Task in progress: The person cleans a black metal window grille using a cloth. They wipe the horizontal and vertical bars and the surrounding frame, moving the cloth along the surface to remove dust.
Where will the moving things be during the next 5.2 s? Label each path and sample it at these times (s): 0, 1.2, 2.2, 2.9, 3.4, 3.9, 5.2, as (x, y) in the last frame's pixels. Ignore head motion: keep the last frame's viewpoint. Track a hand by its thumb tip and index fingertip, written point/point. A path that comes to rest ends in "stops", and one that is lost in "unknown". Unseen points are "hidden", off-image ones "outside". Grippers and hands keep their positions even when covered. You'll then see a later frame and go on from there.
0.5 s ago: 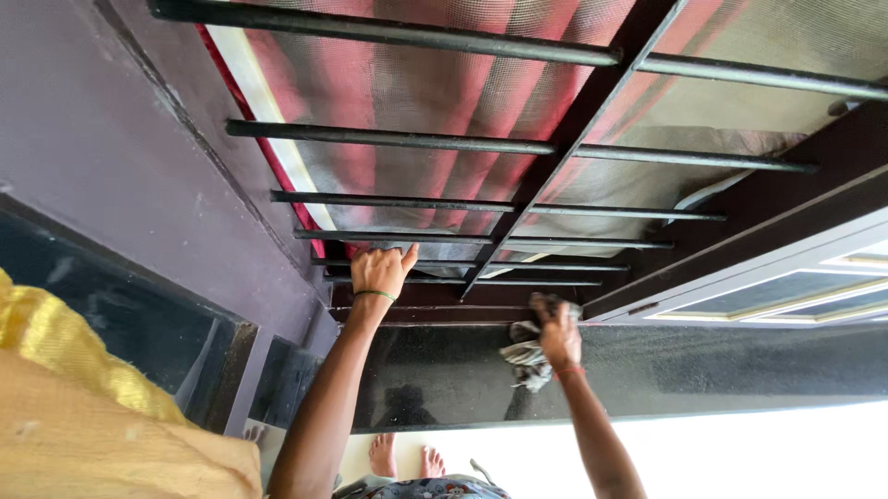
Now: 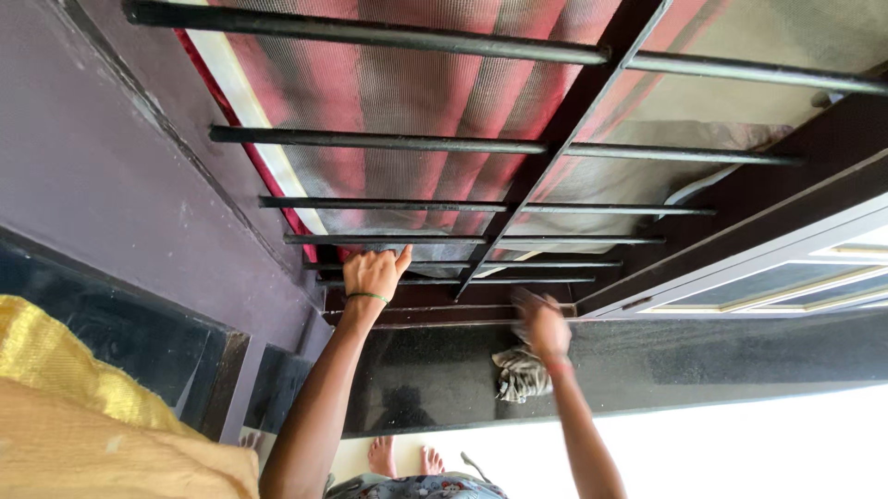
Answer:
grey checked cloth: (523, 360) (485, 353) (428, 350) (418, 351) (517, 351) (528, 358) (485, 363)
right hand: (523, 309)/(527, 305) (442, 323)/(439, 313) (383, 326)/(374, 317) (391, 327)/(378, 315) (555, 315)/(555, 301) (559, 332)/(559, 329) (447, 353)/(446, 329)

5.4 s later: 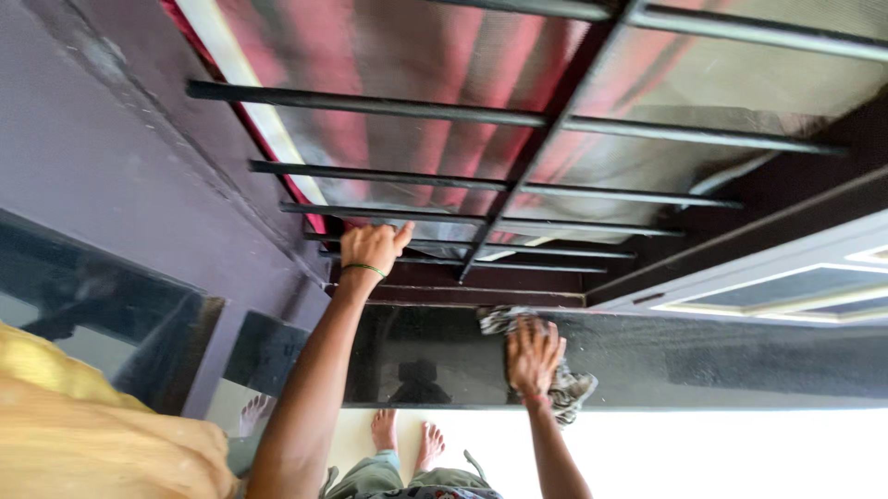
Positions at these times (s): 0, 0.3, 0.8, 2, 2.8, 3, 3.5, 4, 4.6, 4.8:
grey checked cloth: (541, 360) (639, 388) (560, 387) (596, 339) (560, 376) (383, 340) (393, 323) (586, 336) (586, 404) (433, 333)
left hand: (412, 225)/(391, 252) (411, 224)/(392, 250) (412, 222)/(394, 249) (410, 217)/(387, 231) (409, 216)/(383, 236) (413, 220)/(392, 236) (413, 219)/(389, 232) (410, 221)/(390, 237) (413, 219)/(395, 234) (411, 219)/(394, 242)
right hand: (512, 335)/(523, 316) (637, 378)/(650, 385) (604, 372)/(583, 364) (567, 326)/(578, 305) (578, 364)/(582, 347) (402, 359)/(403, 338) (355, 343)/(354, 331) (560, 330)/(569, 321) (593, 389)/(604, 371) (442, 336)/(443, 313)

